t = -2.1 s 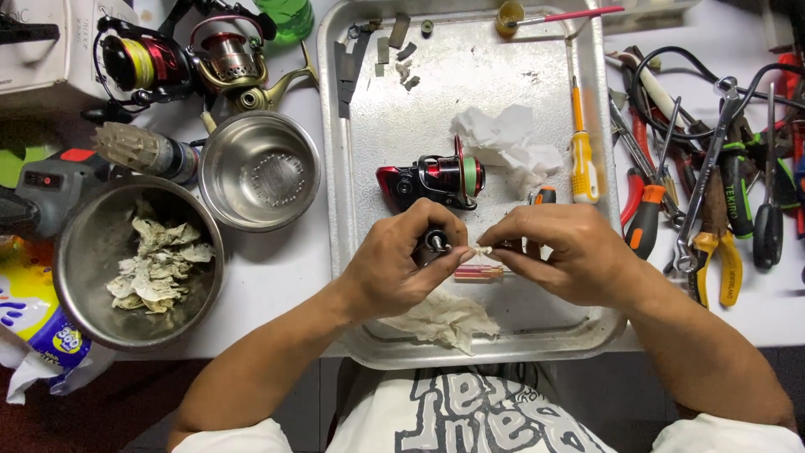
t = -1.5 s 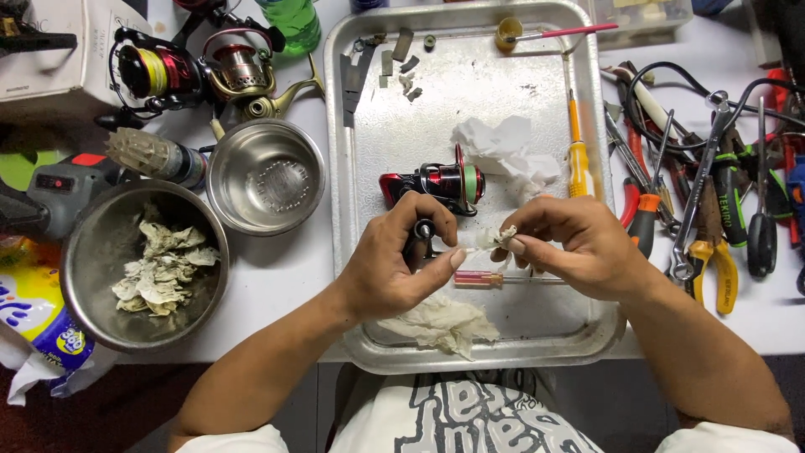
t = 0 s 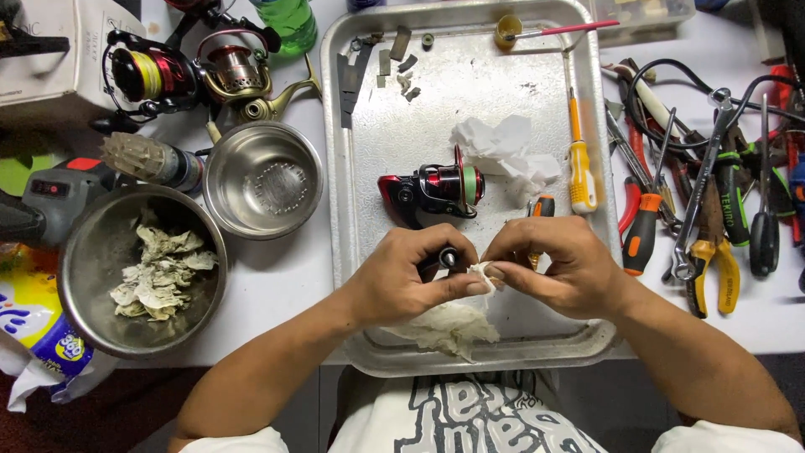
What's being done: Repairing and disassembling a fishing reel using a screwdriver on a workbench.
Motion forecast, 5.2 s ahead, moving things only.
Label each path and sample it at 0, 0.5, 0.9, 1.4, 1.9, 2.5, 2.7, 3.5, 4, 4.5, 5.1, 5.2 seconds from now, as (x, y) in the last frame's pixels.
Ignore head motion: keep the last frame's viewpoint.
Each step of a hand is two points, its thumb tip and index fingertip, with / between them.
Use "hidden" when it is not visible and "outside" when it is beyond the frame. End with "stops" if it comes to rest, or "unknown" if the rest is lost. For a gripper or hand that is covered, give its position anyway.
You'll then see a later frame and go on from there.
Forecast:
black fishing reel crank handle: (441, 260) (446, 266) (440, 260) (447, 266) (448, 267) (440, 260) (440, 258) (440, 250) (426, 243) (418, 234) stops
small scrap of white tissue: (482, 273) (490, 265) (486, 253) (485, 261) (486, 273) (484, 260) (480, 257) (476, 251) (472, 239) (475, 224) stops
pink-handled screwdriver: (496, 285) (496, 285) (496, 285) (496, 285) (496, 285) (496, 285) (496, 285) (496, 285) (496, 284) (619, 257) (598, 250) (596, 247)
left hand: (484, 281)/(477, 262) (480, 263)/(479, 263) (474, 253)/(475, 253) (479, 261)/(484, 261) (488, 288)/(481, 271) (476, 259)/(473, 262) (475, 255)/(475, 261) (476, 261)/(472, 252) (468, 241)/(464, 241) (459, 241)/(460, 236) stops
right hand: (491, 262)/(482, 259) (477, 272)/(474, 259) (499, 253)/(483, 250) (491, 258)/(483, 252) (488, 268)/(482, 262) (491, 254)/(478, 251) (487, 261)/(478, 251) (487, 252)/(482, 250) (506, 289)/(506, 273) (609, 267)/(611, 231) (602, 262)/(612, 234) (595, 254)/(606, 229)

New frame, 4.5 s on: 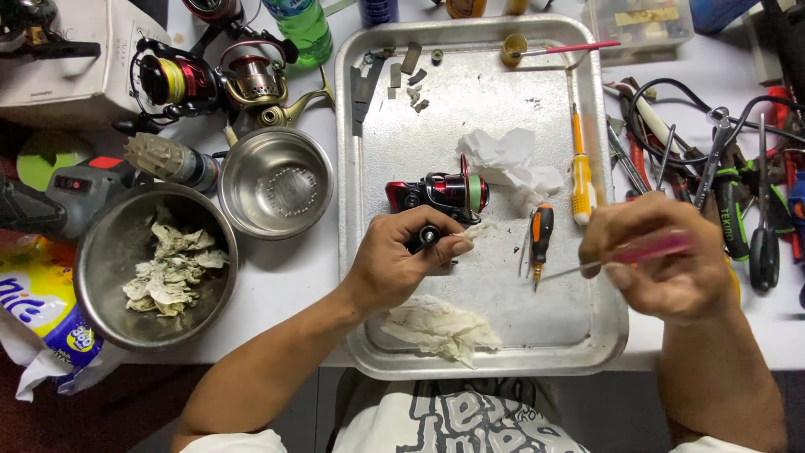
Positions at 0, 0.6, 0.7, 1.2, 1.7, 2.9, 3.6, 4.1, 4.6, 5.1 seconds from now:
black fishing reel crank handle: (424, 238) (426, 238) (425, 235) (425, 239) (428, 251) (441, 254) (429, 249) (435, 253) (447, 253) (455, 254)
small scrap of white tissue: (479, 230) (479, 231) (480, 227) (474, 221) (478, 232) (481, 247) (464, 254) (462, 257) (473, 252) (475, 255)
pink-handled screwdriver: (616, 258) (596, 250) (595, 248) (596, 243) (598, 235) (566, 250) (540, 273) (531, 268) (522, 264) (521, 264)
left hand: (464, 245)/(465, 242) (464, 247)/(467, 241) (466, 249)/(468, 237) (463, 243)/(466, 238) (459, 254)/(470, 240) (476, 257)/(468, 250) (466, 268)/(461, 258) (471, 280)/(467, 259) (447, 265)/(478, 230) (458, 238)/(480, 209)
right hand: (609, 274)/(611, 238) (602, 268)/(612, 241) (596, 260)/(607, 236) (616, 254)/(628, 234) (621, 240)/(628, 222) (529, 257)/(523, 229) (543, 256)/(482, 258) (540, 263)/(476, 262) (530, 284)/(489, 245) (533, 286)/(483, 247)

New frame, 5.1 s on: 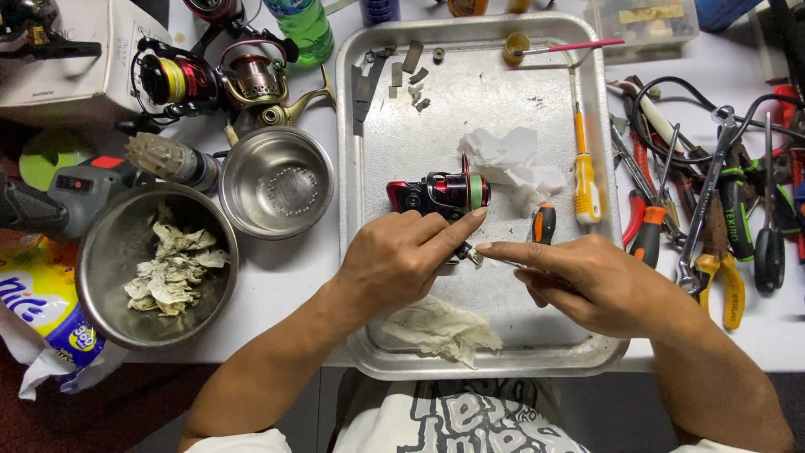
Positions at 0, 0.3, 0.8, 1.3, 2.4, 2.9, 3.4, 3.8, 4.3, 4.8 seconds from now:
small scrap of white tissue: (475, 255) (475, 246) (475, 246) (473, 245) (479, 247) (474, 245) (479, 241) (483, 246) (474, 227) (477, 242)
pink-handled screwdriver: (522, 266) hidden hidden hidden (522, 265) (521, 265) (522, 263) (527, 270) (501, 247) hidden
left hand: (458, 238)/(481, 209) (429, 223)/(471, 202) (435, 229)/(472, 202) (438, 232)/(473, 203) (453, 246)/(479, 229) (450, 239)/(471, 222) (476, 254)/(470, 231) (477, 258)/(475, 233) (468, 258)/(465, 235) (465, 259)/(470, 236)
right hand: (534, 286)/(484, 248) (523, 282)/(479, 242) (531, 283)/(484, 241) (524, 284)/(481, 242) (536, 286)/(494, 244) (523, 281)/(484, 243) (520, 273)/(485, 246) (526, 274)/(486, 255) (513, 256)/(486, 228) (514, 270)/(483, 247)

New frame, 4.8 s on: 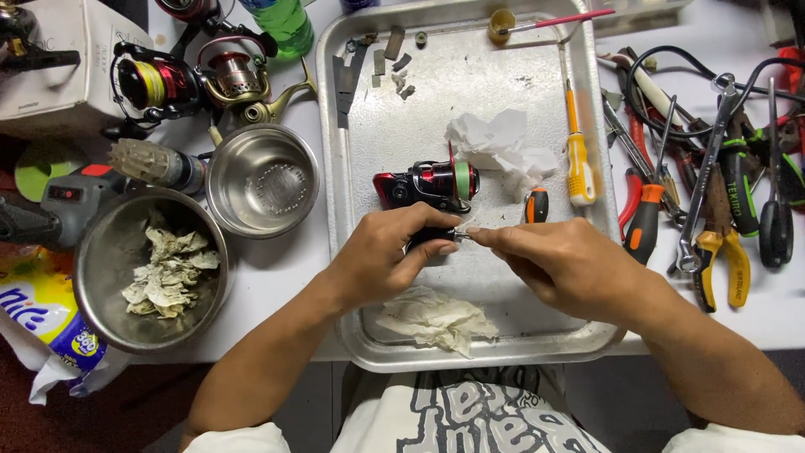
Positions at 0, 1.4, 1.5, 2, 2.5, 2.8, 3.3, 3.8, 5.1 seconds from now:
black fishing reel crank handle: (435, 235) (379, 218) (394, 227) (460, 270) (453, 261) (452, 266) (452, 282) (458, 271) (461, 281)
small scrap of white tissue: (464, 230) (473, 259) (470, 251) (487, 264) (514, 248) (516, 249) (511, 226) (489, 251) (486, 248)
pink-handled screwdriver: hidden (506, 270) (512, 263) (526, 238) (535, 213) (534, 212) (542, 208) (527, 228) (542, 230)
left hand: (452, 248)/(457, 225) (466, 265)/(450, 271) (454, 261)/(460, 255) (468, 276)/(468, 260) (463, 268)/(462, 248) (468, 274)/(469, 244) (462, 279)/(464, 253) (467, 274)/(477, 250) (471, 258)/(479, 236)
right hand: (504, 256)/(472, 235) (516, 269)/(488, 278) (524, 262)/(493, 270) (489, 261)/(481, 263) (513, 231)/(509, 252) (516, 233)/(511, 252) (512, 219)/(508, 233) (493, 252)/(485, 246) (490, 248)/(487, 243)

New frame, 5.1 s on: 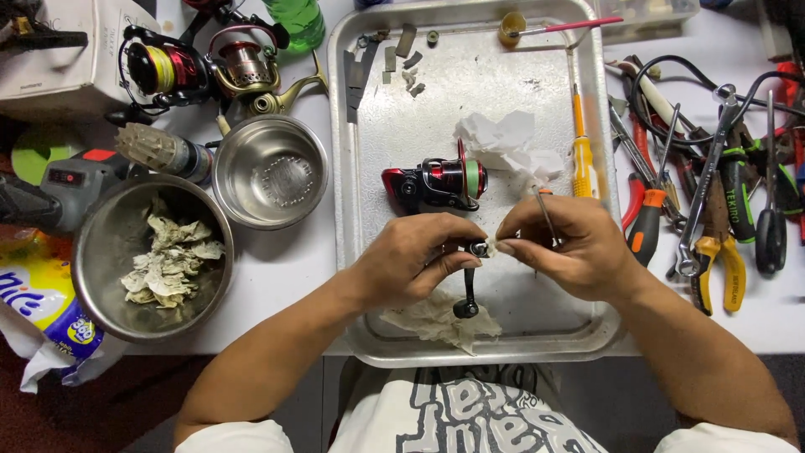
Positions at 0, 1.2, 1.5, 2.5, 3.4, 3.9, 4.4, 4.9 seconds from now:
black fishing reel crank handle: (469, 277) (474, 247) (489, 238) (475, 212) (466, 203) stops
pink-handled screwdriver: (551, 228) (562, 223) (584, 231) (639, 241) (594, 266) (597, 241) (610, 228) (603, 223)
left hand: (480, 254)/(488, 232) (471, 261)/(462, 239) (466, 238)/(460, 218) (469, 240)/(468, 225) (459, 230)/(458, 225) stops
right hand: (499, 245)/(496, 240) (509, 258)/(499, 234) (517, 271)/(511, 237) (591, 269)/(584, 240) (553, 284)/(538, 285) (554, 252)/(525, 224) (568, 241)/(538, 220) (562, 229)/(538, 189)

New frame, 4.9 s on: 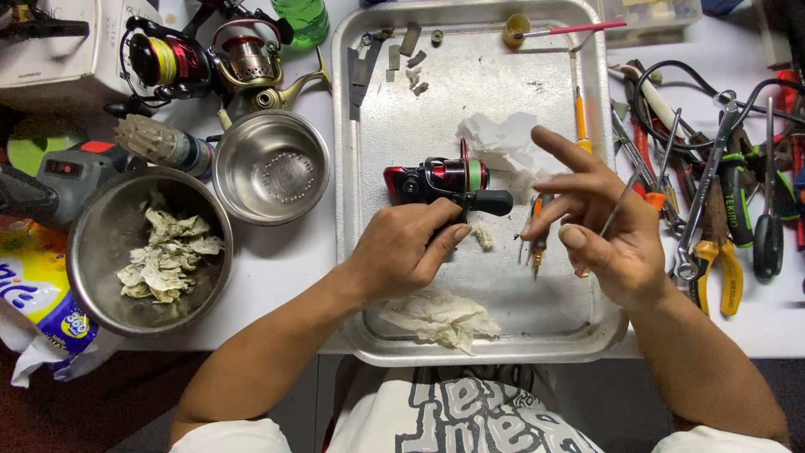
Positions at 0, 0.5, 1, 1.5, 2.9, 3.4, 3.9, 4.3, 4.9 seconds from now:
black fishing reel crank handle: (467, 206) (458, 207) (451, 209) (436, 208) (444, 234) (427, 219) (431, 219) stops
pink-handled screwdriver: (606, 224) (569, 221) (521, 216) (492, 267) (500, 264) (490, 271) (491, 287) (506, 288) (506, 288)
left hand: (463, 232)/(458, 228) (456, 225)/(455, 234) (445, 216)/(468, 216) (435, 214)/(462, 173) (467, 248)/(465, 217) (439, 211)/(435, 183) (465, 229)/(464, 200) (466, 235)/(460, 212) (464, 237)/(462, 212)
right hand: (566, 229)/(542, 189) (525, 216)/(518, 214) (520, 221)/(507, 205) (495, 277)/(489, 266) (495, 271)/(493, 269) (492, 281)/(490, 276) (490, 287)/(487, 275) (545, 208)/(554, 190) (730, 108)/(743, 103)

